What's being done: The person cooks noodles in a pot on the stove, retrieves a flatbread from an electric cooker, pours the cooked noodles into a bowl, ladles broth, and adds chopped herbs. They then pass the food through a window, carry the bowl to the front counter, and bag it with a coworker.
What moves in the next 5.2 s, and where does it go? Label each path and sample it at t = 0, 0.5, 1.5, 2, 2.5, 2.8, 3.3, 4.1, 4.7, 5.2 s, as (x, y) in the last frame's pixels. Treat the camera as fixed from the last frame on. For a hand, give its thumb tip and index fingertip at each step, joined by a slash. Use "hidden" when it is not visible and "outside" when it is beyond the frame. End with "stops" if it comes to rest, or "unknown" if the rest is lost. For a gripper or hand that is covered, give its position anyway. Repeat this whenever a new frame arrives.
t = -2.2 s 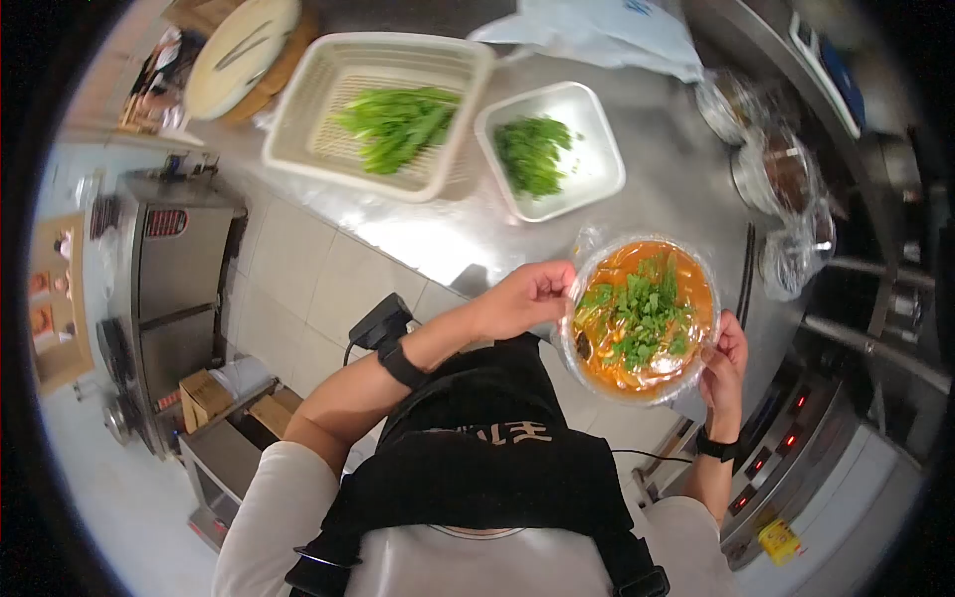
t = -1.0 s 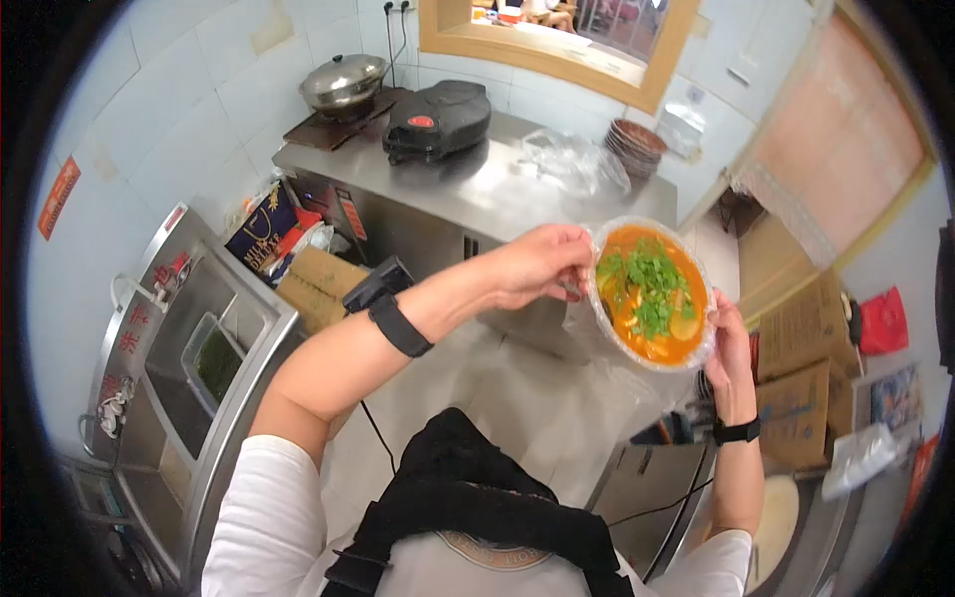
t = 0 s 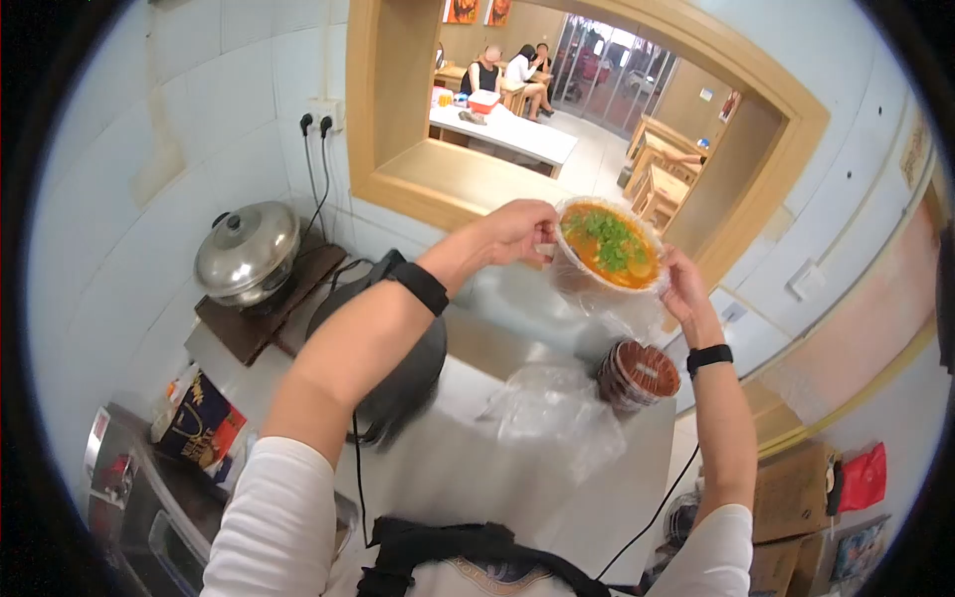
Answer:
bowl of noodle soup: (610, 249) (603, 222) stops
clear plastic bowl liner bag: (609, 264) (604, 230) stops
black electric cooker lid: (380, 351) (380, 351) (380, 351) (380, 351) (380, 351) (380, 351) (380, 351) (376, 353) (374, 286) (375, 307)
round flatbread: hidden hidden hidden hidden hidden hidden hidden hidden (324, 339) (374, 371)
left hand: (557, 220)/(556, 221) (572, 204)/(573, 207) (355, 442)/(350, 431) (224, 368)/(228, 359) (312, 438)/(313, 413) (162, 550)/(147, 536) (333, 452)/(328, 421) (345, 444)/(345, 429) (336, 306)/(340, 293) (335, 361)/(338, 345)
right hand: (662, 258)/(662, 253) (637, 228)/(639, 225) (672, 313)/(672, 317) (480, 374)/(477, 356) (309, 425)/(308, 420) (265, 487)/(249, 479) (426, 286)/(436, 301) (419, 281)/(434, 297) (436, 361)/(436, 356) (367, 373)/(384, 352)

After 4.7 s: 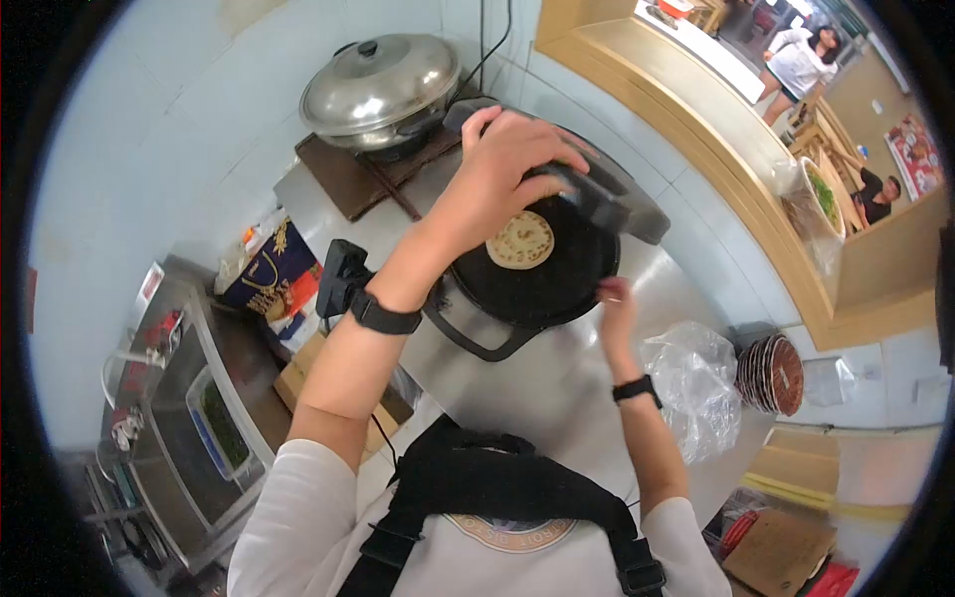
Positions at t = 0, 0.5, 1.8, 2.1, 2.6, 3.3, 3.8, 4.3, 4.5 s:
black electric cooker lid: (567, 167) (557, 194) (541, 243) stops
round flatbread: (519, 240) (564, 299) (793, 372) (775, 238) (709, 103) (729, 118) stops
brown plate: (785, 375) (785, 375) (784, 370) (766, 239) (712, 111) (726, 121) stops
black power plug: outside outside outside outside outside outside outside outside (479, 33)
left hand: (554, 194)/(571, 177) (520, 275)/(535, 253) (496, 396)/(514, 391) (483, 350)/(500, 347) (370, 320)/(381, 312) (338, 353)/(347, 350) unknown
right hand: (610, 285)/(610, 278) (520, 273)/(545, 251) (812, 406)/(811, 405) (804, 289)/(803, 290) (676, 43)/(689, 51) outside unknown

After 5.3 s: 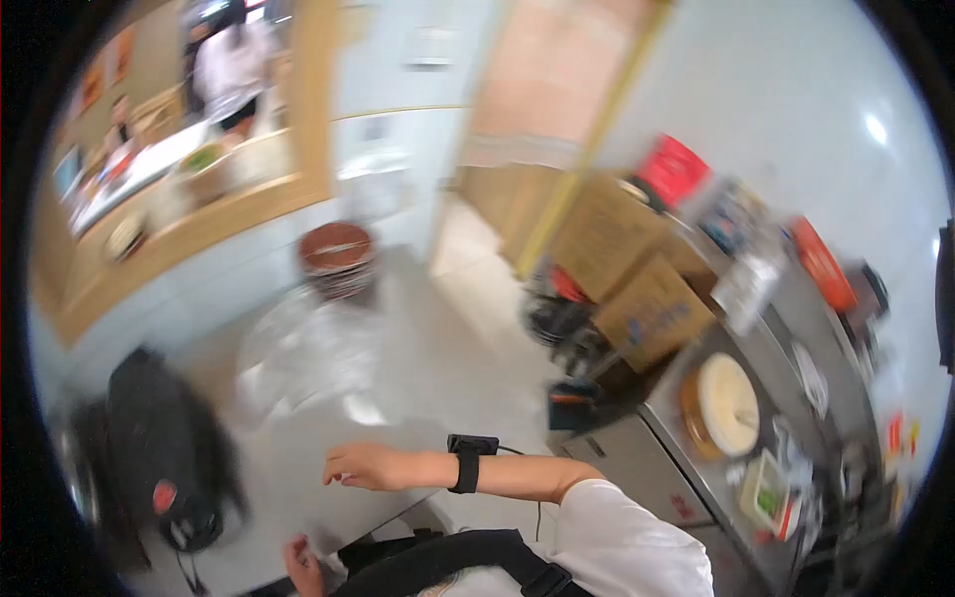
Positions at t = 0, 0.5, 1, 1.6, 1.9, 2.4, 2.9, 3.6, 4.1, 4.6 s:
clear plastic takeaway bag: hidden (765, 247) (765, 247) (763, 238) (756, 230) (752, 230) (679, 152) (502, 99) (402, 82) (310, 79)
peach and orange door curtain: (555, 82) (555, 82) (555, 82) (555, 82) (555, 82) (555, 82) (578, 92) (464, 45) (432, 64) (377, 70)
left hand: (315, 554)/(306, 538) (542, 433)/(541, 429) (598, 306)/(595, 305) (607, 259)/(607, 260) (581, 214)/(581, 214) (567, 158)/(568, 158) (535, 114)/(534, 115) (426, 63)/(421, 61) (399, 91)/(396, 97) (307, 89)/(304, 91)
right hand: (345, 481)/(329, 478) (659, 249)/(658, 253) (749, 246)/(754, 251) (756, 247)/(758, 251) (757, 238)/(763, 244) (756, 230)/(764, 236) (662, 162)/(675, 162) (495, 107)/(490, 105) (408, 93)/(404, 96) (308, 85)/(301, 89)

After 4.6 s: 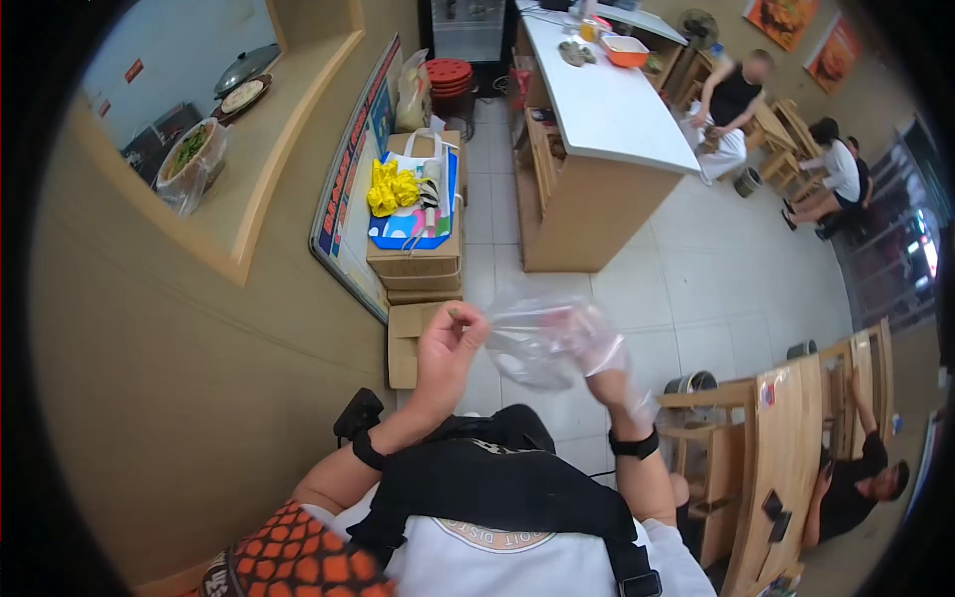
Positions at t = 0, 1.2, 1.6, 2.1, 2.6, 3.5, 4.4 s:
bowl of noodle soup: (191, 158) (191, 158) (184, 158) (189, 164) (254, 92) (557, 46) (607, 60)
clear plastic bowl liner bag: (193, 166) (193, 166) (188, 170) (192, 173) (253, 103) (556, 55) (606, 72)
clear plastic takeaway bag: (552, 340) (569, 43) hidden hidden hidden (610, 26) (610, 26)
left hand: (486, 327)/(481, 317) (276, 124)/(261, 124) (161, 197)/(162, 206) (159, 191)/(168, 190) (219, 100)/(223, 101) (533, 34)/(538, 39) (585, 48)/(591, 47)
right hand: (562, 341)/(556, 315) (562, 42)/(559, 35) (231, 103)/(225, 110) (210, 126)/(209, 132) (288, 62)/(282, 69) (582, 52)/(582, 52) (623, 73)/(622, 75)

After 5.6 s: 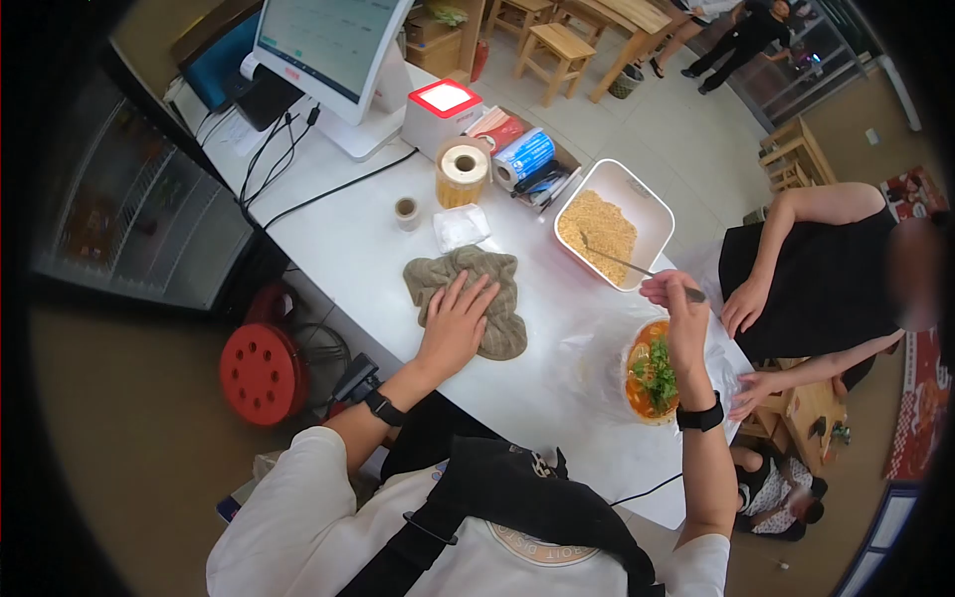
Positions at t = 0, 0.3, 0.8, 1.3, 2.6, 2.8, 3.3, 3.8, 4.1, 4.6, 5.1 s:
clear plastic bowl liner bag: (639, 366) (639, 366) (639, 366) (645, 366) (641, 373) (653, 380) (688, 376) (676, 365) (679, 361) (680, 369) (707, 392)
long metal spoon: (627, 266) (648, 259) (736, 371) (739, 380) (574, 252) stops
gray-green cloth: (467, 298) (486, 317) stops
left hand: (480, 320)/(492, 285) (491, 353)/(507, 332) (563, 375)/(563, 348) (598, 360)/(594, 356) (598, 363)/(592, 351) (621, 352)/(616, 340) (735, 334)/(737, 306) (619, 401)/(609, 397) (617, 397)/(607, 395) (659, 391)/(655, 313) (736, 387)/(731, 373)
right hand: (673, 277)/(656, 281) (704, 281)/(688, 278) (787, 421)/(775, 411) (752, 453)/(741, 449) (709, 396)/(704, 392) (754, 396)/(743, 399) (780, 379)/(773, 378) (772, 395)/(771, 374) (784, 396)/(778, 376) (758, 406)/(770, 384) (790, 419)/(788, 421)

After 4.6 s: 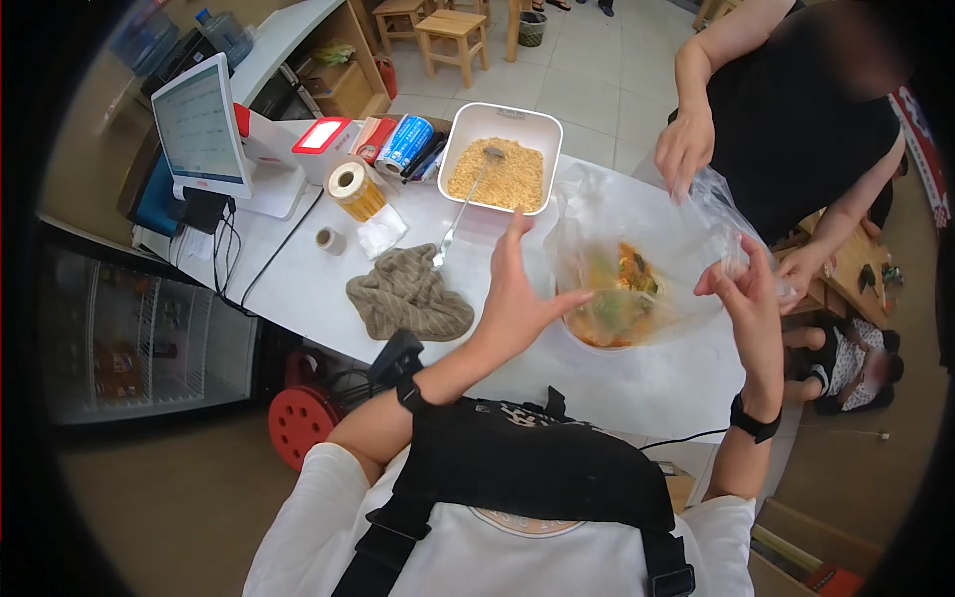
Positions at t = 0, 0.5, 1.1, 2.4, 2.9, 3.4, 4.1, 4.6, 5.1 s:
clear plastic bowl liner bag: (627, 266) (654, 281) (656, 290) (643, 296) (628, 295) (632, 301) stops
left hand: (582, 297)/(529, 218) (651, 254)/(637, 240) (673, 247)/(666, 227) (672, 244)/(667, 245) (603, 212)/(603, 201) (580, 193)/(587, 194) (702, 289)/(713, 255) (687, 273)/(694, 254) (650, 261)/(645, 236)
right hand: (719, 268)/(729, 236) (755, 266)/(757, 270) (730, 270)/(733, 229) (678, 274)/(678, 263) (722, 308)/(712, 314) (727, 344)/(712, 359) (702, 266)/(724, 260) (695, 287)/(705, 268) (679, 282)/(677, 295)

